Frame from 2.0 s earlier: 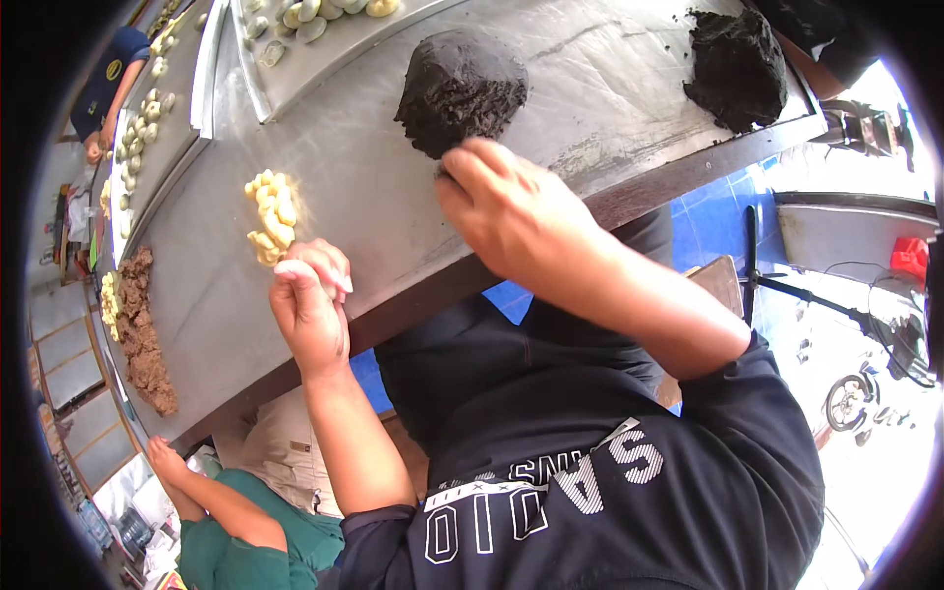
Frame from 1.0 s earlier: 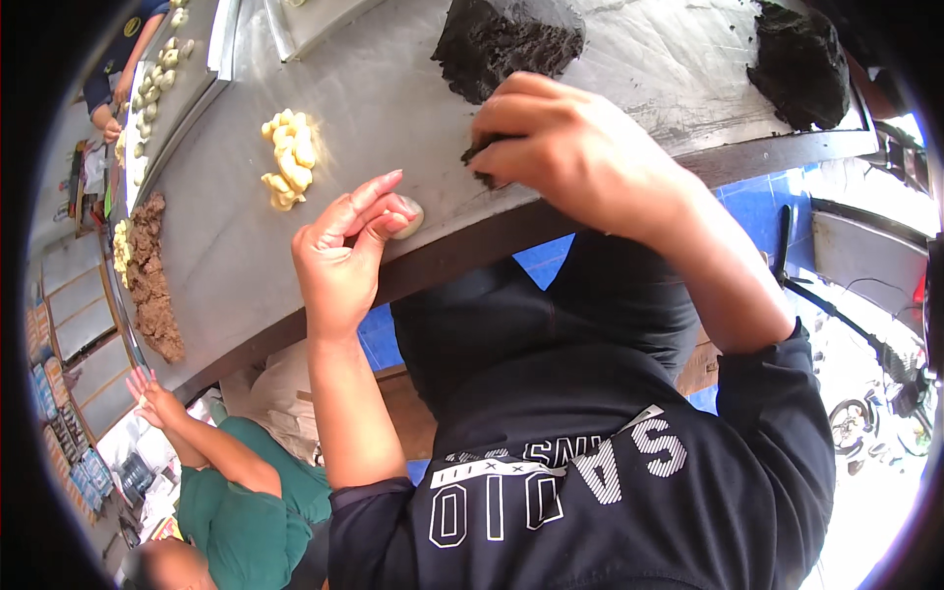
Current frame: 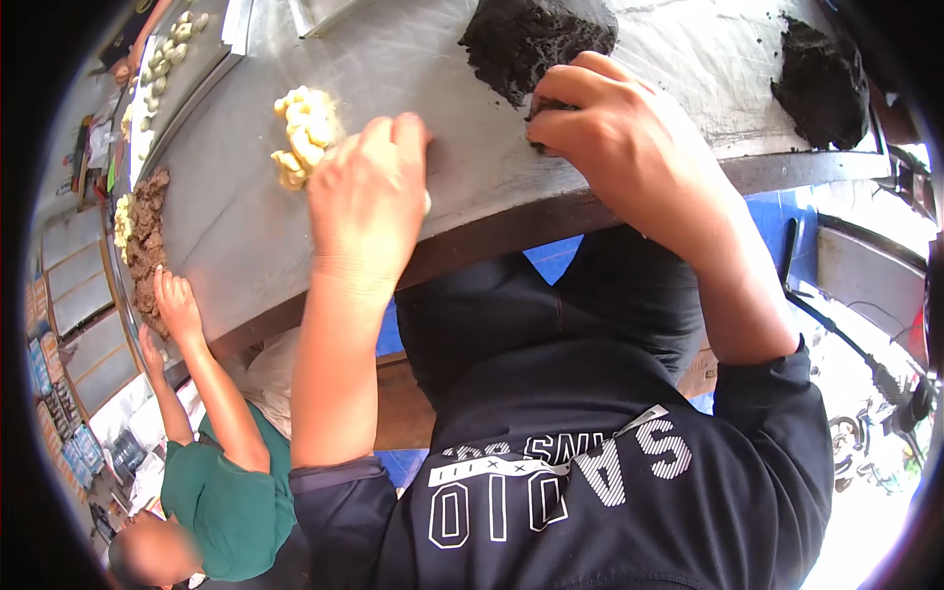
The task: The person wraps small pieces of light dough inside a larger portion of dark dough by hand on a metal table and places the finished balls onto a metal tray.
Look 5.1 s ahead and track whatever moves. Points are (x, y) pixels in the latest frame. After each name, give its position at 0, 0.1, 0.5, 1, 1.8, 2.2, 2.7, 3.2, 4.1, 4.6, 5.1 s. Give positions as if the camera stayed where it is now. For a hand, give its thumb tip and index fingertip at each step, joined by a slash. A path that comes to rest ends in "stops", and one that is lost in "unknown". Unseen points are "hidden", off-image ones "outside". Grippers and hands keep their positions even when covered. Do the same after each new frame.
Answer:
light dough piece: hidden hidden (292, 173) (286, 173) (253, 187) (405, 187) (389, 195) (411, 211) (416, 174) (418, 183) (441, 236)
small dark dough portion: (546, 118) (550, 125) (549, 116) (541, 130) (557, 110) (563, 113) (579, 130) (548, 121) (468, 166) (437, 191) (438, 232)
left hand: (416, 146)/(402, 145) (405, 145)/(392, 144) (277, 156)/(249, 138) (268, 166)/(264, 158) (243, 180)/(243, 161) (408, 186)/(399, 156) (406, 212)/(393, 194) (428, 52)/(421, 81) (377, 169)/(361, 137) (468, 182)/(438, 153) (495, 240)/(462, 201)
right hand: (579, 146)/(556, 136) (573, 153)/(547, 143) (560, 146)/(547, 121) (559, 133)/(561, 129) (557, 140)/(562, 122) (570, 145)/(570, 125) (588, 140)/(598, 122) (563, 138)/(567, 125) (490, 188)/(486, 162) (476, 225)/(455, 207) (460, 207)/(405, 151)

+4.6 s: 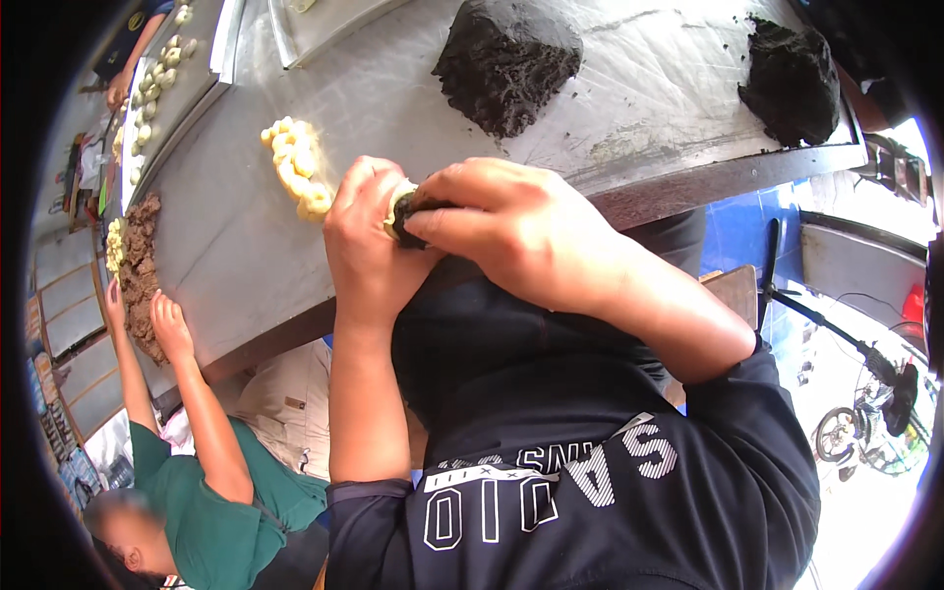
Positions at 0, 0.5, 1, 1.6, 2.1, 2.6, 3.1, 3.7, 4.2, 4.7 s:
light dough piece: (397, 211) (420, 260) (415, 220) (432, 260) (368, 242) (340, 227) (403, 206) (407, 218) (414, 217) (409, 224)
small dark dough portion: (415, 218) (419, 257) (415, 217) hidden hidden hidden hidden hidden hidden hidden
small dark dough portion: hidden hidden hidden hidden hidden hidden (506, 136) (540, 138) (530, 125) (516, 120)
left hand: (444, 207)/(415, 182) (473, 261)/(440, 226) (389, 196)/(427, 207) (479, 247)/(443, 236) (439, 244)/(399, 249) (336, 201)/(371, 235) (413, 232)/(419, 195) (427, 229)/(414, 166) (433, 234)/(391, 164) (407, 198)/(386, 203)
right hand: (451, 248)/(431, 232) (437, 232)/(383, 181) (496, 168)/(486, 126) (461, 240)/(427, 185) (505, 164)/(500, 148) (479, 154)/(485, 145) (533, 146)/(532, 140) (567, 150)/(551, 130) (556, 158)/(516, 130) (524, 159)/(524, 152)

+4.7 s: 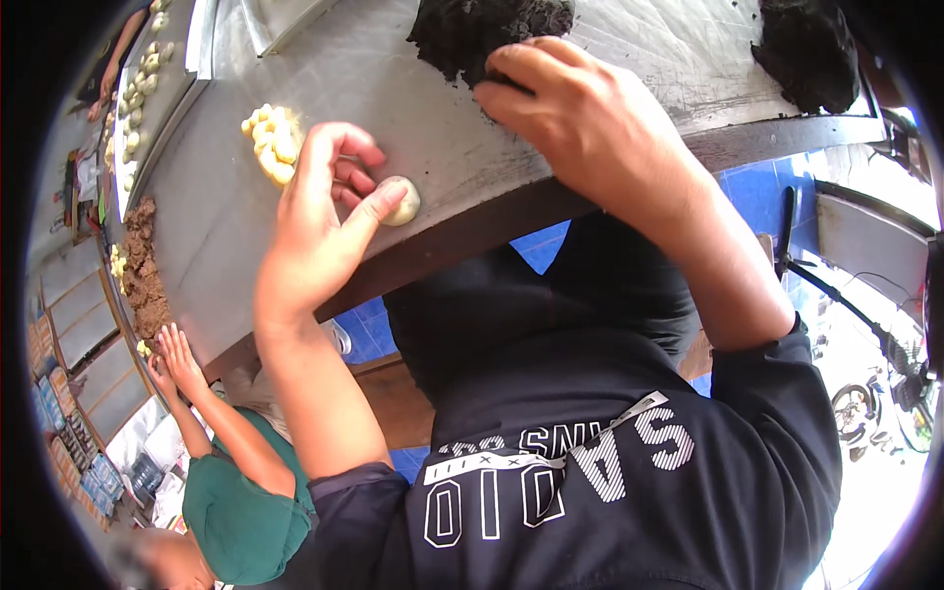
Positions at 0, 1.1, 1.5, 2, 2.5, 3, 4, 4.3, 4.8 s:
light dough piece: hidden (292, 204) (347, 192) (326, 195) (350, 206) (332, 198) (377, 194) stops
light dough piece: hidden hidden hidden (335, 159) (334, 132) stops
small dark dough portion: (504, 81) (532, 95) (532, 95) (532, 95) (529, 104) (540, 110) (548, 109) (540, 94) (523, 90)
left hand: (394, 174)/(372, 180) (282, 214)/(271, 192) (326, 196)/(328, 167) (324, 205)/(315, 180) (354, 210)/(341, 192) (342, 212)/(332, 186) (387, 199)/(368, 187) (392, 219)/(379, 190) (395, 67)/(382, 102)
right hand: (519, 123)/(518, 116) (520, 137)/(503, 94) (391, 183)/(387, 154) (361, 178)/(348, 142) (545, 122)/(534, 111) (552, 130)/(532, 113) (553, 150)/(534, 126) (558, 112)/(552, 88) (539, 113)/(543, 109)

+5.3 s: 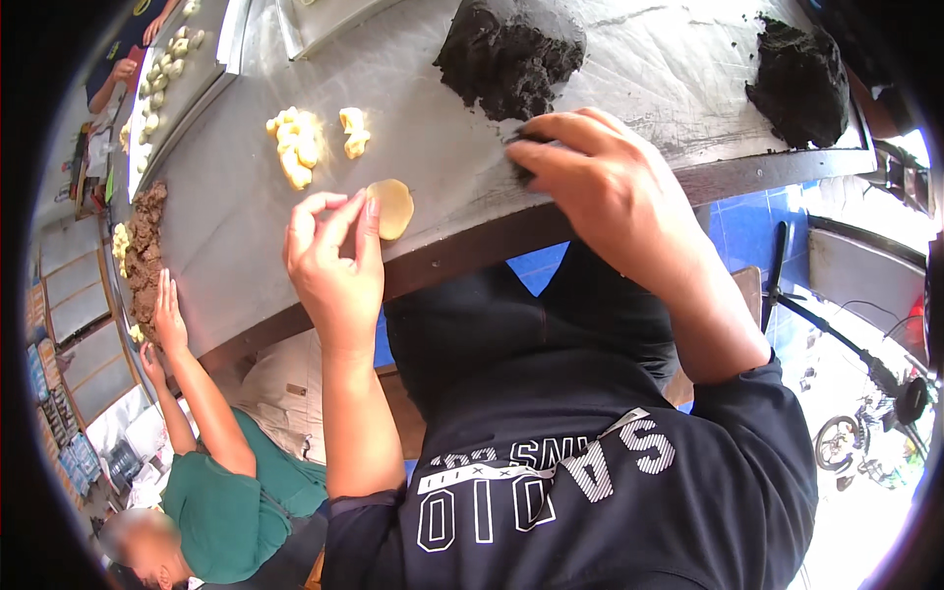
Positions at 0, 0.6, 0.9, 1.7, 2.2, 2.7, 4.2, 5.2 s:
light dough piece: (389, 208) (392, 213) (416, 217) (401, 200) (412, 205) (451, 249) (421, 191) (426, 210)
small dark dough portion: (527, 155) (410, 210) (429, 220) (398, 199) (412, 204) (449, 242) hidden hidden
small dark dough portion: hidden hidden hidden hidden hidden hidden (507, 137) (487, 133)
left hand: (371, 202)/(364, 196) (435, 199)/(416, 171) (494, 236)/(447, 193) (361, 183)/(419, 187) (480, 226)/(438, 194) (513, 259)/(470, 229) (418, 205)/(421, 164) (437, 222)/(406, 155)
right hand: (542, 187)/(524, 152) (444, 234)/(427, 205) (467, 259)/(450, 230) (534, 155)/(523, 133) (517, 167)/(507, 145) (476, 217)/(470, 166) (519, 136)/(510, 121) (509, 155)/(483, 125)

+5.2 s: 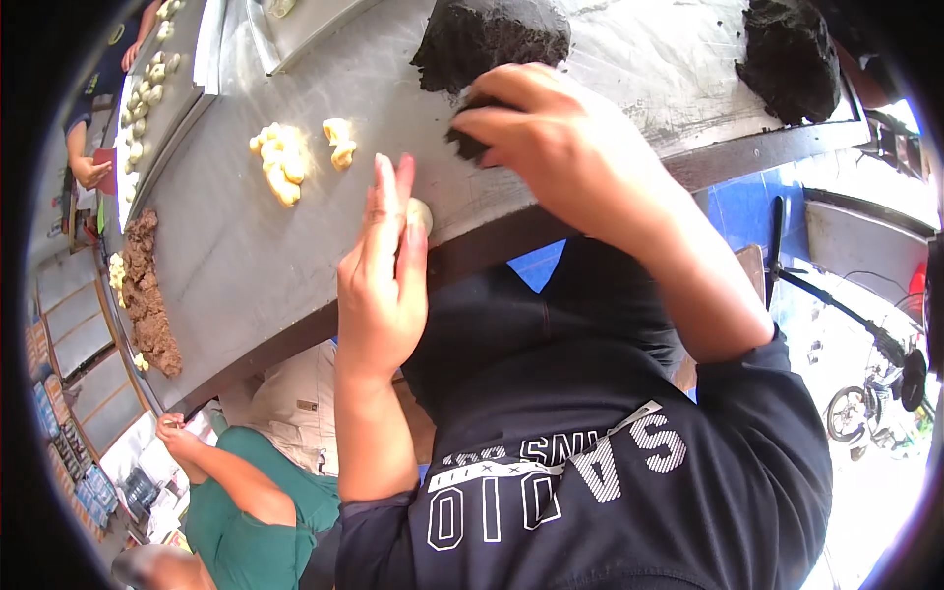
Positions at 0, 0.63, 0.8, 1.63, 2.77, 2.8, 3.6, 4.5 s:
light dough piece: (342, 153) (342, 153) (342, 153) hidden (387, 207) (387, 205) (379, 210) (380, 218)
small dark dough portion: (474, 133) (490, 114) (494, 106) (511, 135) (532, 136) (531, 136) (534, 147) (405, 216)
left hand: (430, 230)/(392, 163) (408, 218)/(388, 217) (408, 213)/(390, 224) (334, 126)/(313, 129) (389, 214)/(375, 186) (387, 207)/(376, 177) (317, 155)/(312, 150) (421, 204)/(404, 181)
right hand: (499, 154)/(469, 125) (528, 163)/(511, 142) (513, 148)/(516, 139) (519, 174)/(514, 158) (544, 159)/(538, 133) (544, 161)/(537, 137) (527, 160)/(521, 139) (443, 224)/(429, 198)

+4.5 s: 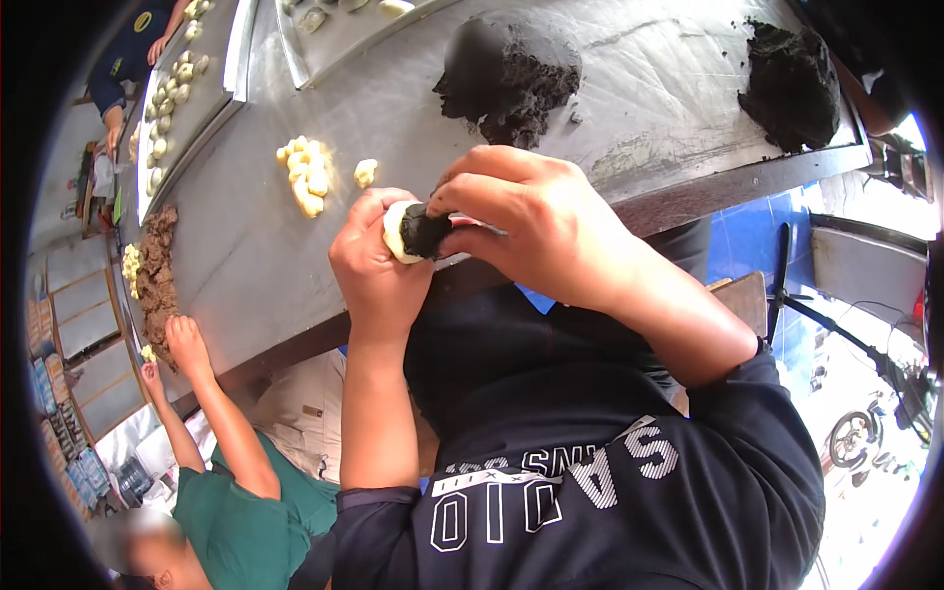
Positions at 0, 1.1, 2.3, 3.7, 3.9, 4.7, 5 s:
light dough piece: (401, 232) (406, 235) (398, 249) (433, 234) (433, 229) (427, 229) (426, 234)
small dark dough portion: (425, 232) (409, 231) (393, 241) hidden hidden hidden hidden
small dark dough portion: hidden hidden (506, 136) (504, 158) (497, 189) (477, 167) (588, 188)
left hand: (439, 222)/(425, 199) (440, 220)/(445, 232) (469, 262)/(423, 249) (444, 230)/(432, 180) (438, 243)/(413, 185) (421, 176)/(423, 171) (415, 214)/(411, 195)
right hand: (460, 242)/(449, 217) (542, 173)/(537, 167) (519, 156)/(520, 146) (530, 186)/(521, 159) (520, 205)/(516, 190) (497, 166)/(471, 157) (619, 204)/(591, 185)

